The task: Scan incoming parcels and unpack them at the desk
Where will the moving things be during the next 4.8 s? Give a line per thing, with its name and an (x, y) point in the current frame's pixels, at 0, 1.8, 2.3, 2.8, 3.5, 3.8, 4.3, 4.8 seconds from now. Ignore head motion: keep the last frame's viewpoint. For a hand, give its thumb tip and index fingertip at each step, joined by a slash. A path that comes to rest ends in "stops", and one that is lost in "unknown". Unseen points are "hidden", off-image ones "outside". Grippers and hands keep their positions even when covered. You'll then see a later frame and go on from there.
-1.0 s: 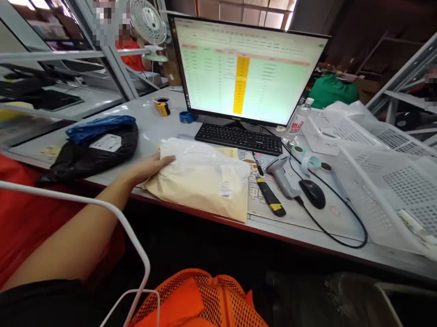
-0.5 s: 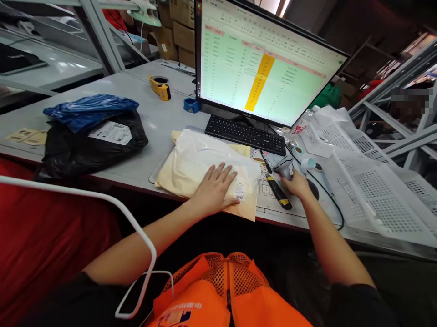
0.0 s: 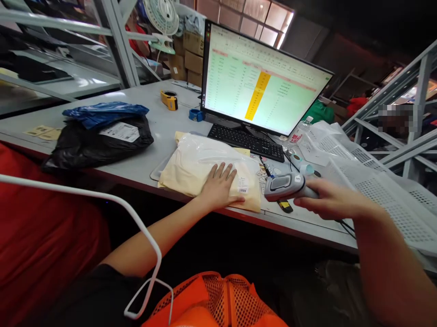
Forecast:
yellow garment in frosted bag: (210, 171) (144, 137) (135, 137) (212, 164) (207, 161) (207, 161) (207, 161) (197, 164)
gray barcode scanner: (290, 187) (255, 135) (229, 131) (287, 174) (296, 175) stops
left hand: (244, 197)/(235, 170) (126, 134)/(131, 129) (113, 122)/(118, 124) (219, 185)/(218, 162) (195, 179)/(209, 159) (196, 179)/(210, 159) (195, 180)/(209, 160) (192, 175)/(200, 160)
right hand: (294, 198)/(296, 195) (247, 145)/(260, 152) (226, 142)/(235, 144) (280, 178)/(286, 173) (289, 177)/(299, 176) (268, 155)/(273, 150) (259, 153)/(258, 149) unknown

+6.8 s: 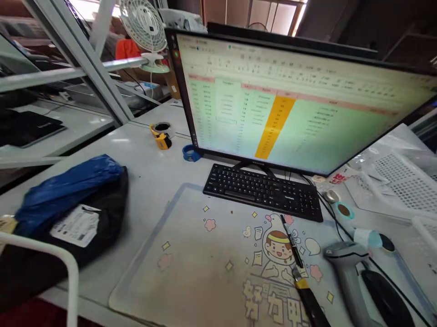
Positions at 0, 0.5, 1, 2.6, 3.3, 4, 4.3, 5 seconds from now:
gray barcode scanner: (350, 277) (350, 277) (350, 277) (350, 277) (350, 277) (350, 277) (329, 279) outside
black plastic mailer: (72, 238) (72, 238) (72, 238) (72, 238) (65, 233) (145, 279) outside outside
black computer mouse: (387, 300) (387, 300) (385, 306) (372, 281) (373, 293) (392, 321) outside outside

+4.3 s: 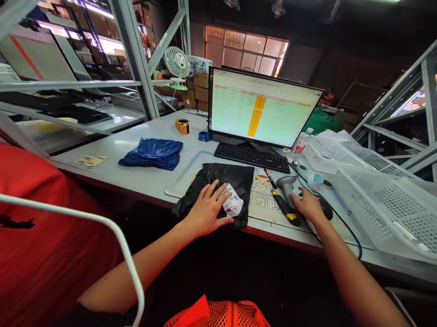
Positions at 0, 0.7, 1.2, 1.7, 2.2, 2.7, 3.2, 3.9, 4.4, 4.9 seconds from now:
gray barcode scanner: (288, 189) (290, 182) (279, 183) (294, 186) stops
black plastic mailer: (218, 191) (222, 195) (222, 195) (222, 195) (222, 195) (222, 195) (222, 195) (218, 175) (213, 182) (203, 189)
black and yellow utility knife: (285, 207) (285, 207) (285, 207) (285, 207) (285, 207) (282, 204) (279, 201) (286, 177) (267, 199) (270, 206)
left hand: (233, 217)/(232, 195) (259, 250)/(261, 218) (254, 246)/(259, 209) (239, 216)/(239, 189) (239, 215)/(238, 189) (240, 214)/(238, 189) (208, 218)/(231, 203) (191, 167)/(195, 169) (189, 174)/(191, 173) (219, 188)/(221, 188)
right hand: (292, 192)/(298, 188) (289, 192)/(295, 200) (279, 192)/(282, 189) (291, 179)/(297, 177) (268, 169)/(274, 166) (264, 168)/(268, 165) (277, 204)/(278, 195) (287, 181)/(282, 168) (266, 201)/(263, 193) (238, 178)/(235, 172)

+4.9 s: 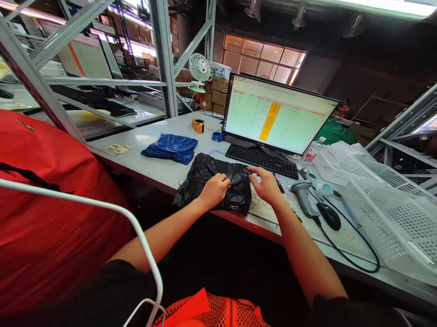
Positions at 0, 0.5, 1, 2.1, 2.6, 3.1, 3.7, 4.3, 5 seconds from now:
black plastic mailer: (215, 183) (215, 190) (209, 192) (220, 209) hidden hidden hidden hidden hidden
crumpled yellow garment in white bag: hidden hidden (226, 202) (238, 204) (216, 163) (242, 182) (235, 203) (228, 203) (227, 199)
left hand: (230, 184)/(231, 185) (227, 201)/(223, 207) (238, 218)/(233, 223) (232, 213)/(228, 201) (197, 152)/(203, 150) (237, 175)/(236, 166) (220, 154)/(213, 171) (247, 183)/(244, 175) (263, 220)/(259, 202)
right hand: (248, 177)/(246, 171) (221, 191)/(219, 178) (228, 182)/(226, 181) (255, 188)/(256, 196) unknown

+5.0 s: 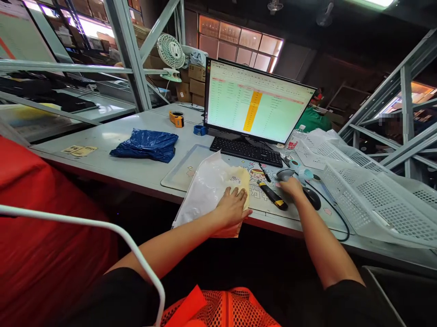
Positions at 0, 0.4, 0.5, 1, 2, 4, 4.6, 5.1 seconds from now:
gray barcode scanner: (287, 178) (264, 174) (265, 171) (281, 174) (288, 178) (288, 178) (283, 178) (283, 175)
blue plastic mailer: (146, 145) (146, 145) (146, 145) (146, 145) (146, 145) (203, 170) (240, 197) (225, 179)
left hand: (252, 210)/(247, 194) (252, 210)/(247, 193) (252, 210)/(247, 193) (251, 210)/(247, 193) (245, 207)/(247, 198) (211, 175)/(212, 172) (229, 218)/(242, 206) (218, 159)/(214, 169)
right hand: (279, 182)/(286, 181) (260, 184)/(266, 184) (260, 182)/(265, 182) (279, 178)/(286, 178) (259, 159)/(257, 155) outside (283, 189)/(290, 181) (280, 182)/(286, 181)

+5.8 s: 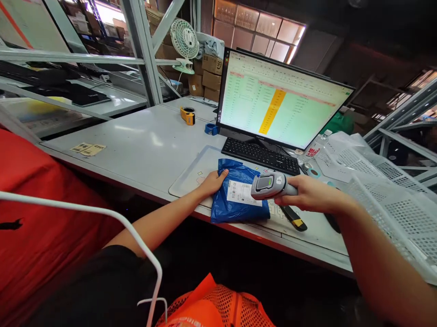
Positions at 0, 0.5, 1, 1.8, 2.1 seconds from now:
gray barcode scanner: (274, 186) (303, 190) (304, 201) (289, 188) (289, 188)
right hand: (276, 203)/(268, 197) (299, 195)/(303, 196) (302, 187)/(309, 185) (280, 172)/(280, 168) (279, 170)/(276, 164)

